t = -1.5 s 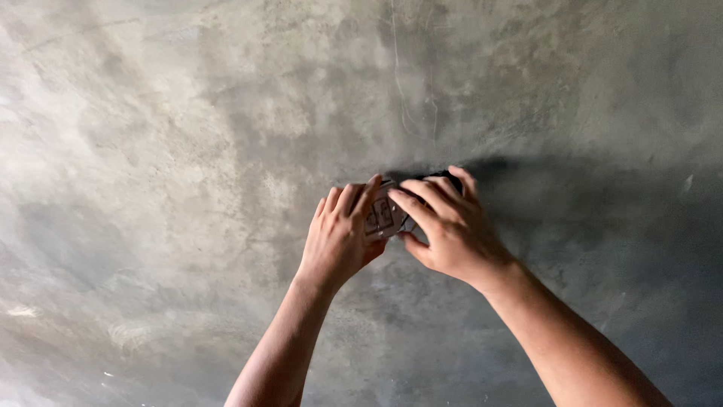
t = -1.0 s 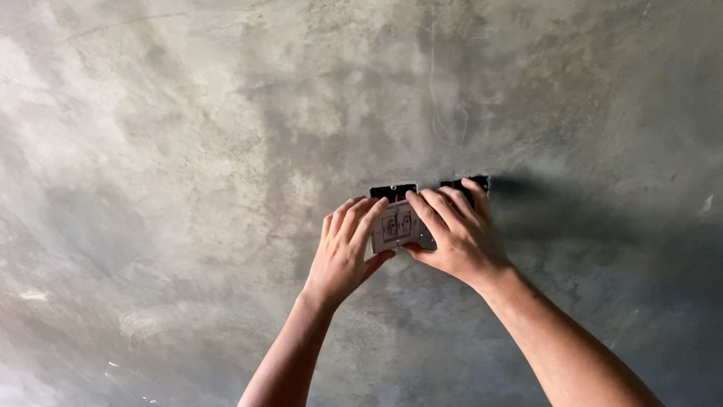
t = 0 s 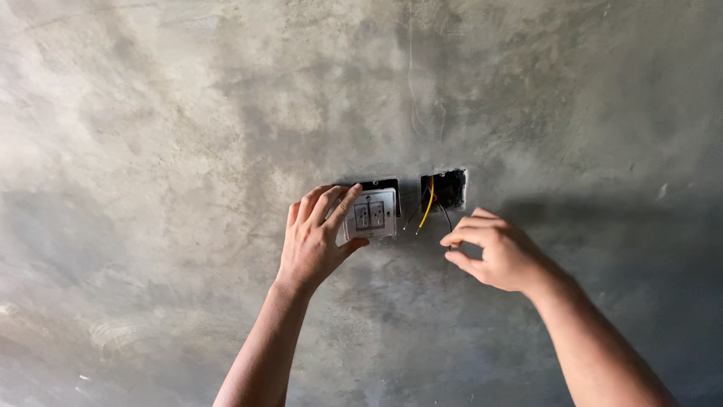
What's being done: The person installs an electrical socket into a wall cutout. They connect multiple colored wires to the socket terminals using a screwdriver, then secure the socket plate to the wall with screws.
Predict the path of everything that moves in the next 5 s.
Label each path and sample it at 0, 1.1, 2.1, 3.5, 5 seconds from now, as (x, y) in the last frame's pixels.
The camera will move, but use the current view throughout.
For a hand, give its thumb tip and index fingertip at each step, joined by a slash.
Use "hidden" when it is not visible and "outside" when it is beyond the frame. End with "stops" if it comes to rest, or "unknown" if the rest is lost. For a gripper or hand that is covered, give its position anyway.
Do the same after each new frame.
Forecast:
white electrical socket plate: (369, 214) (372, 215) (378, 209) (384, 204) (383, 175)
black electrical wire: (447, 222) (439, 187) hidden hidden hidden
left hand: (365, 245)/(357, 186) (365, 244)/(358, 185) (373, 238)/(365, 183) (372, 229)/(364, 180) (379, 321)/(359, 285)
right hand: (446, 250)/(447, 242) (439, 179)/(452, 184) (387, 234)/(379, 183) (390, 227)/(387, 182) (485, 327)/(506, 306)

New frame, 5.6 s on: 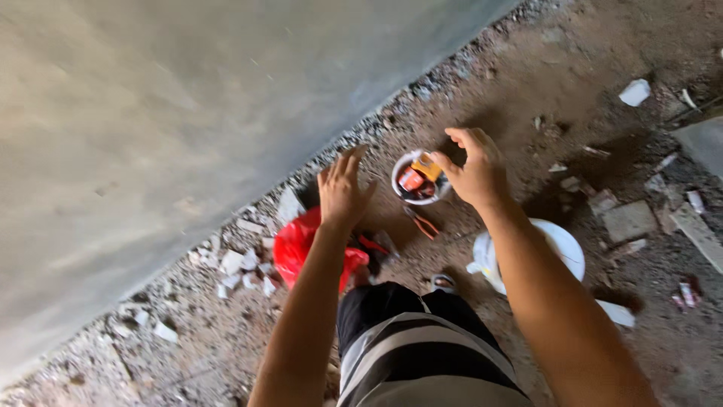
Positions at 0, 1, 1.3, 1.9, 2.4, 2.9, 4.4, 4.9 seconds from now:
red and black screwdriver: (372, 244) (372, 244) (372, 244) (372, 244) (372, 244) hidden (410, 169) (403, 164)
yellow-orange cardboard box: (427, 168) (427, 168) (427, 168) (427, 168) (427, 168) (427, 168) (454, 103) (450, 105)
left hand: (375, 182)/(360, 147) (369, 248)/(341, 223) (406, 240)/(383, 210) (424, 256)/(398, 228) (434, 229)/(409, 203) (440, 164)/(426, 145) (408, 174)/(402, 170) (403, 168)/(394, 166)
right hand: (434, 154)/(449, 131) (507, 146)/(524, 121) (536, 164)/(556, 142) (559, 189)/(578, 167) (515, 161)/(521, 141) (500, 138)/(497, 130) (452, 120)/(448, 111) (460, 128)/(464, 124)

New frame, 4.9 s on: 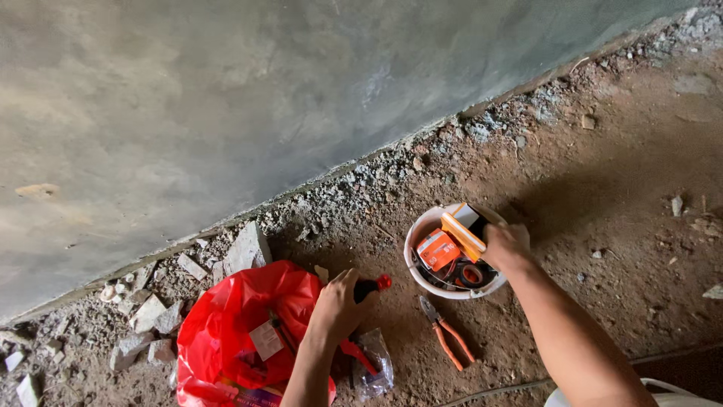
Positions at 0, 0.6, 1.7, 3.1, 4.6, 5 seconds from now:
red and black screwdriver: (378, 284) (380, 267) (375, 239) hidden hidden hidden
left hand: (374, 293)/(364, 284) (372, 277)/(366, 269) (379, 303)/(368, 268) unknown
right hand: (482, 245)/(488, 241) (488, 231)/(491, 227) (404, 316)/(402, 312) unknown

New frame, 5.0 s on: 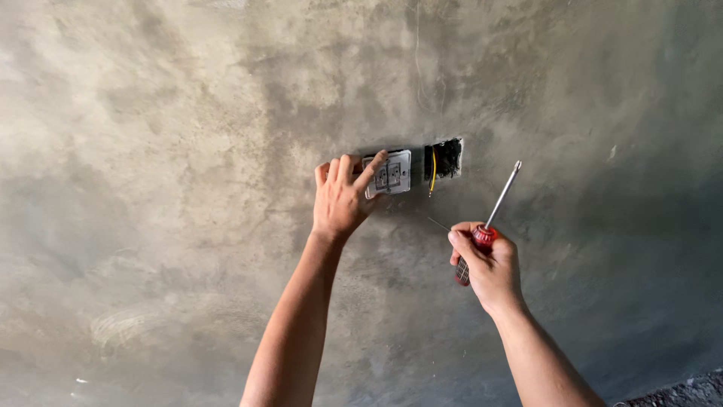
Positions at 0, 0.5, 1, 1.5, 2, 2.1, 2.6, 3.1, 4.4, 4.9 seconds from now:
white electrical socket plate: (387, 174) (391, 174) (395, 170) (397, 172) (400, 169) (401, 169) (398, 169) (402, 164) (401, 157) (401, 155)
red and black screwdriver: (485, 234) (427, 171) (414, 163) (402, 160) (410, 160) (407, 166) (401, 163) (457, 148) (425, 196) (416, 187)
thin metal screw: (438, 224) (403, 164) hidden hidden hidden hidden hidden hidden hidden hidden
right hand: (453, 234)/(451, 236) (410, 171)/(415, 170) (399, 164)/(411, 162) (392, 160)/(408, 160) (392, 161)/(407, 153) (400, 164)/(405, 154) (396, 159)/(409, 161) (426, 157)/(450, 152) (429, 221)/(428, 197) (414, 217)/(421, 173)

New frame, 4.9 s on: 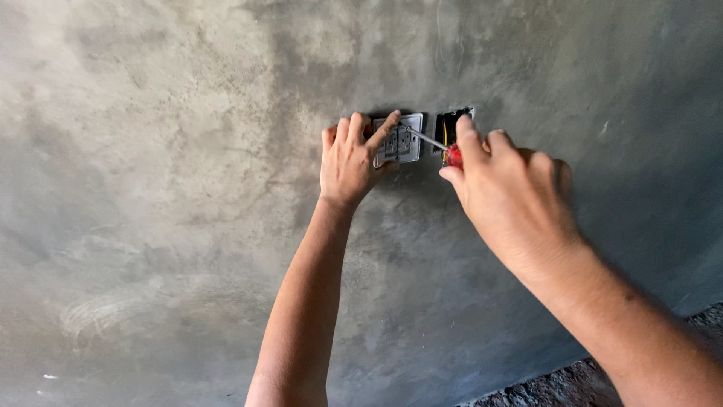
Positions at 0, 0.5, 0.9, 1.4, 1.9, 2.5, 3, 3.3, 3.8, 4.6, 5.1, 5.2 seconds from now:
red and black screwdriver: (453, 154) (447, 146) (444, 148) (440, 146) (447, 149) (445, 148) (427, 150) (445, 143) (440, 139) (427, 146) (440, 140) (433, 144)
right hand: (449, 187)/(460, 138) (446, 177)/(459, 132) (448, 179)/(471, 143) (453, 177)/(475, 146) (450, 173)/(476, 151) (450, 171)/(476, 149) (440, 173)/(456, 147) (460, 167)/(483, 140) (445, 162)/(476, 140) (437, 170)/(454, 144) (444, 157)/(469, 140) (444, 168)/(463, 142)

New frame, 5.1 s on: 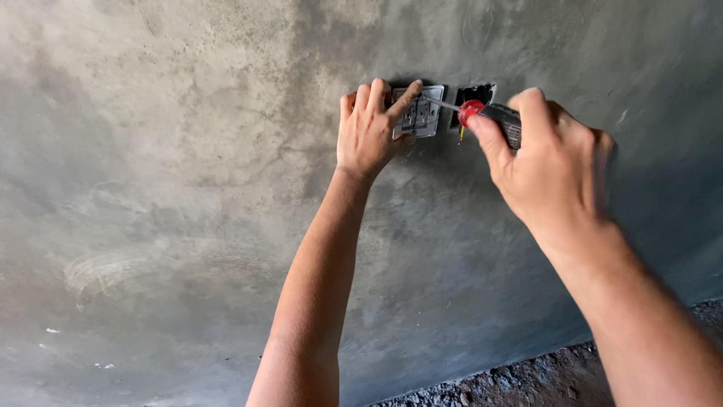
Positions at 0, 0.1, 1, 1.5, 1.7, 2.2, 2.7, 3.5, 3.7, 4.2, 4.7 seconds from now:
right hand: (473, 130)/(501, 113) (473, 141)/(497, 113) (486, 136)/(511, 105) (472, 128)/(501, 108) (474, 143)/(493, 113) (479, 125)/(512, 103) (474, 133)/(505, 108) (471, 139)/(496, 110) (473, 126)/(499, 105) (475, 147)/(501, 117) (476, 139)/(512, 104)

